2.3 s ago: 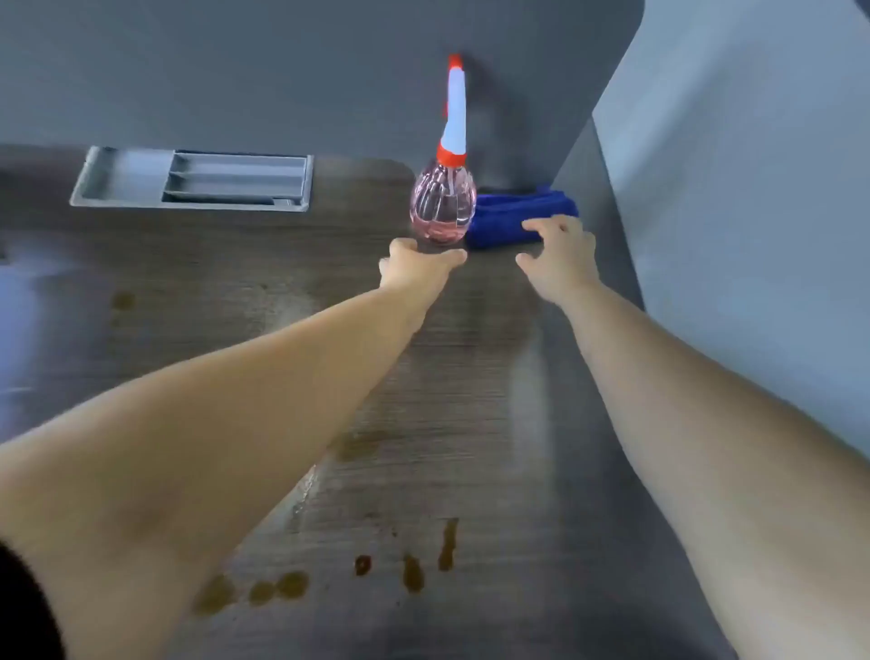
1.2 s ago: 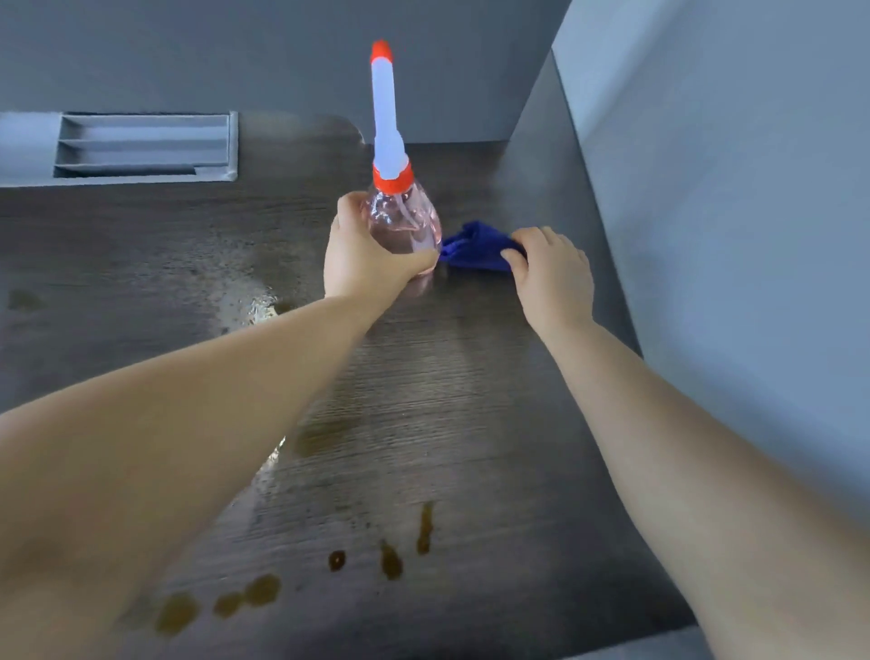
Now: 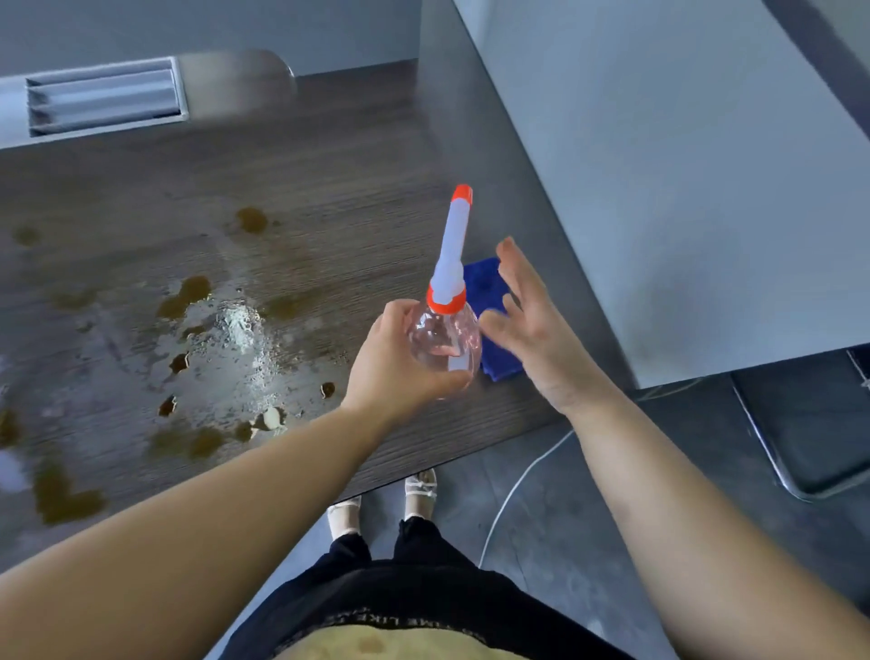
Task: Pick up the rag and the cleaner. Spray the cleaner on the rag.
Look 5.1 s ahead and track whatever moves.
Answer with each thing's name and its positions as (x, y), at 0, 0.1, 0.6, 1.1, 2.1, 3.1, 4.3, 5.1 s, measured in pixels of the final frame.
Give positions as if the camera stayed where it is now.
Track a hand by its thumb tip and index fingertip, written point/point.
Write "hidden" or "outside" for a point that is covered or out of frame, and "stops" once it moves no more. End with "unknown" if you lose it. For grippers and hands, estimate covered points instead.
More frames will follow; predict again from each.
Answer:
pink spray bottle: (446, 316) (472, 324) (567, 372) (558, 432) (560, 405) (575, 436) (548, 372) (553, 367)
left hand: (476, 371)/(431, 315) (499, 385)/(453, 327) (524, 438)/(503, 355) (467, 433)/(471, 361) (480, 419)/(487, 331) (478, 418)/(485, 336) (474, 422)/(488, 340) (472, 423)/(486, 342)
right hand: (469, 308)/(503, 242) (444, 339)/(495, 231) (546, 289)/(533, 276) (512, 361)/(511, 328) (503, 339)/(500, 306) (508, 370)/(513, 360) (486, 313)/(493, 319) (495, 310)/(494, 304)

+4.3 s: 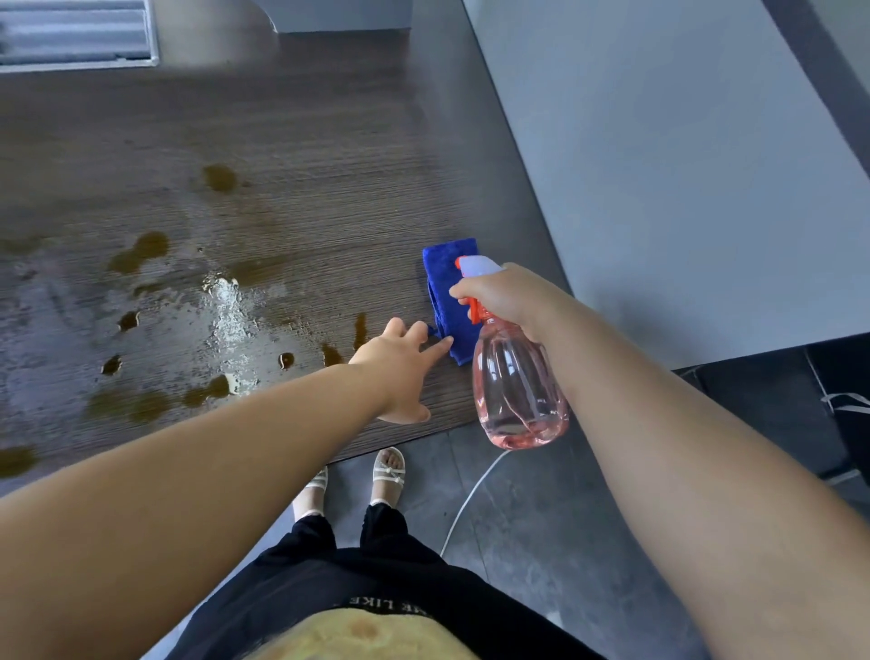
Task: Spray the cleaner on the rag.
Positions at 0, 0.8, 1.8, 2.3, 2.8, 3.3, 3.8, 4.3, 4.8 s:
pink spray bottle: (511, 357) (518, 351) (555, 429) (535, 392) (554, 408) (579, 436) (553, 381) (470, 223) (475, 160)
left hand: (435, 404)/(456, 322) (433, 405)/(455, 325) (432, 406)/(454, 325) (432, 408)/(454, 327) (435, 407)/(449, 333) (434, 405)/(443, 337) (439, 364)/(441, 331) (483, 309)/(463, 226) (466, 225)/(440, 146)
right hand: (455, 292)/(461, 299) (464, 290)/(465, 285) (485, 369)/(489, 354) (478, 331)/(478, 308) (488, 349)/(485, 325) (510, 383)/(523, 384) (492, 318)/(484, 300) (429, 116)/(430, 103) (424, 185)/(454, 154)

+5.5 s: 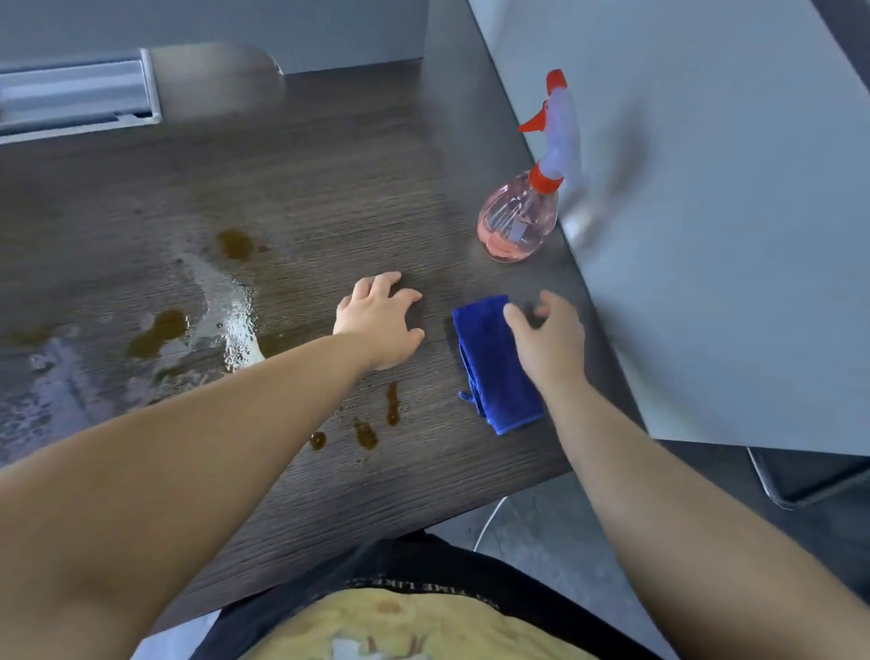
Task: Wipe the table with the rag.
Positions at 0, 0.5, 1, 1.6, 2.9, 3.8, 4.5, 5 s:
blue rag: (495, 363) (531, 337) (440, 381) (418, 375) (349, 468) (331, 456) (345, 370) (326, 399)
left hand: (423, 324)/(419, 282) (393, 364)/(390, 316) (313, 469)/(283, 413) (275, 567)/(243, 441) (292, 547)/(245, 459) (304, 526)/(251, 451) (281, 536)/(250, 443) (275, 548)/(251, 440)
right hand: (505, 307)/(541, 292) (529, 334)/(533, 324) (435, 398)/(432, 348) (416, 380)/(419, 335) (360, 495)/(346, 448) (341, 494)/(328, 446) (324, 377)/(337, 330) (303, 409)/(320, 359)

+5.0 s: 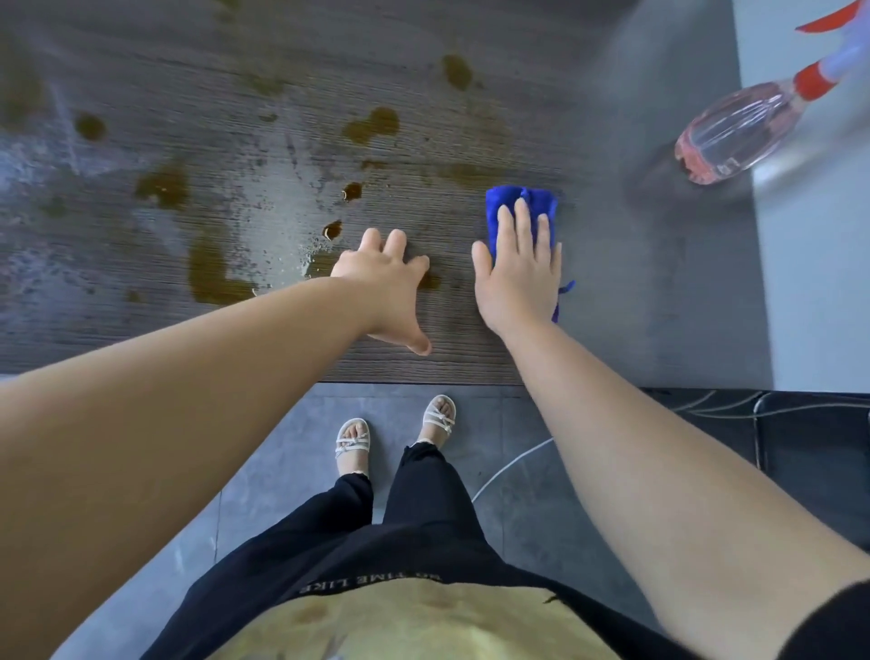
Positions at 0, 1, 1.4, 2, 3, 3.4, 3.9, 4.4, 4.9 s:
blue rag: (522, 231) (512, 189) (539, 158) (483, 179) (470, 155) (508, 127) (509, 109) (512, 59) (514, 54)
left hand: (435, 349)/(425, 254) (404, 286)/(370, 184) (404, 270)/(368, 196) (401, 269)/(371, 191) (404, 249)/(372, 187) (375, 155)/(342, 100) (388, 166)/(341, 87) (389, 180)/(341, 93) (388, 180)/(341, 96)
right hand: (480, 244)/(504, 206) (477, 204)/(497, 162) (498, 166)/(530, 132) (456, 199)/(469, 156) (448, 183)/(452, 138) (468, 145)/(493, 104) (470, 125)/(497, 91) (476, 74)/(502, 41) (481, 75)/(502, 39)

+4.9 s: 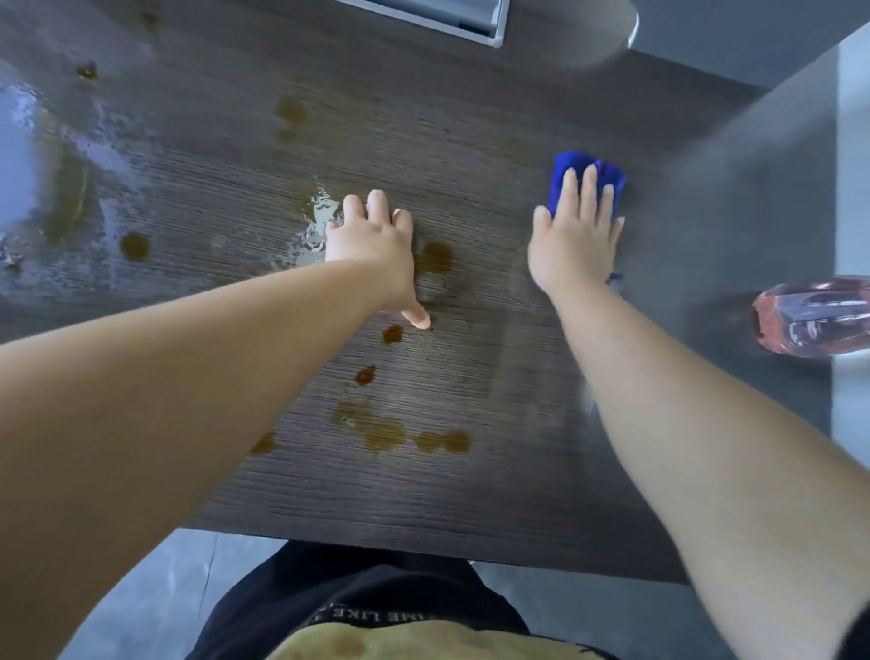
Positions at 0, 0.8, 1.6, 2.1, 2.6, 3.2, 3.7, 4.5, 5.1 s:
blue rag: (586, 192) (514, 235) (554, 134) (550, 106) (516, 117) (472, 171) (441, 225) (516, 256) (516, 287)
left hand: (431, 323)/(395, 222) (434, 321)/(394, 220) (435, 323)/(396, 221) (434, 320)/(399, 212) (434, 315)/(398, 198) (387, 310)/(337, 212) (389, 359)/(335, 252) (371, 315)/(334, 259) (351, 382)/(329, 331)
right hand: (546, 208)/(575, 171) (510, 274)/(498, 230) (511, 149)/(539, 110) (508, 122)/(535, 81) (482, 141)/(501, 93) (444, 202)/(456, 153) (416, 259)/(423, 207) (501, 276)/(500, 229) (479, 310)/(499, 263)

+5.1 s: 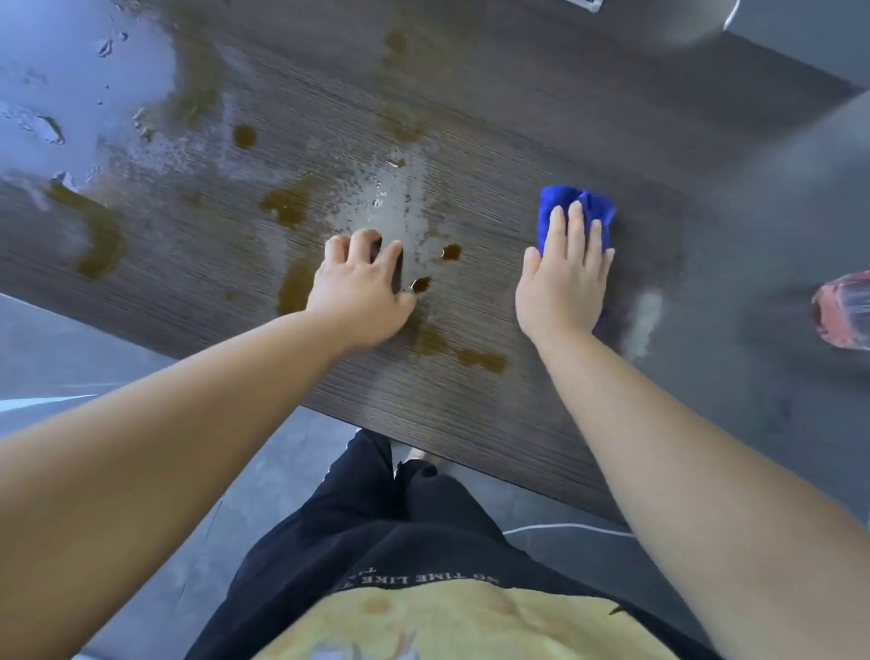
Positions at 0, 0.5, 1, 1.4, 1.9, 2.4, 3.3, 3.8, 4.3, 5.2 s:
blue rag: (575, 230) (594, 334) (501, 352) (603, 388) (590, 381) (568, 354) (496, 333) (466, 321) (490, 279) (396, 312)
left hand: (408, 285)/(394, 240) (425, 312)/(402, 237) (381, 397)/(403, 251) (372, 399)/(404, 252) (371, 397)/(403, 250) (373, 395)/(402, 249) (282, 381)/(227, 259) (285, 379)/(236, 269) (285, 377)/(235, 267) (285, 377)/(232, 262)
right hand: (536, 247)/(562, 206) (551, 354)/(580, 320) (458, 368)/(495, 329) (555, 380)/(606, 361) (552, 387)/(593, 357) (528, 363)/(568, 328) (479, 353)/(496, 307) (455, 341)/(465, 298) (476, 299)/(494, 253) (387, 339)/(387, 287)

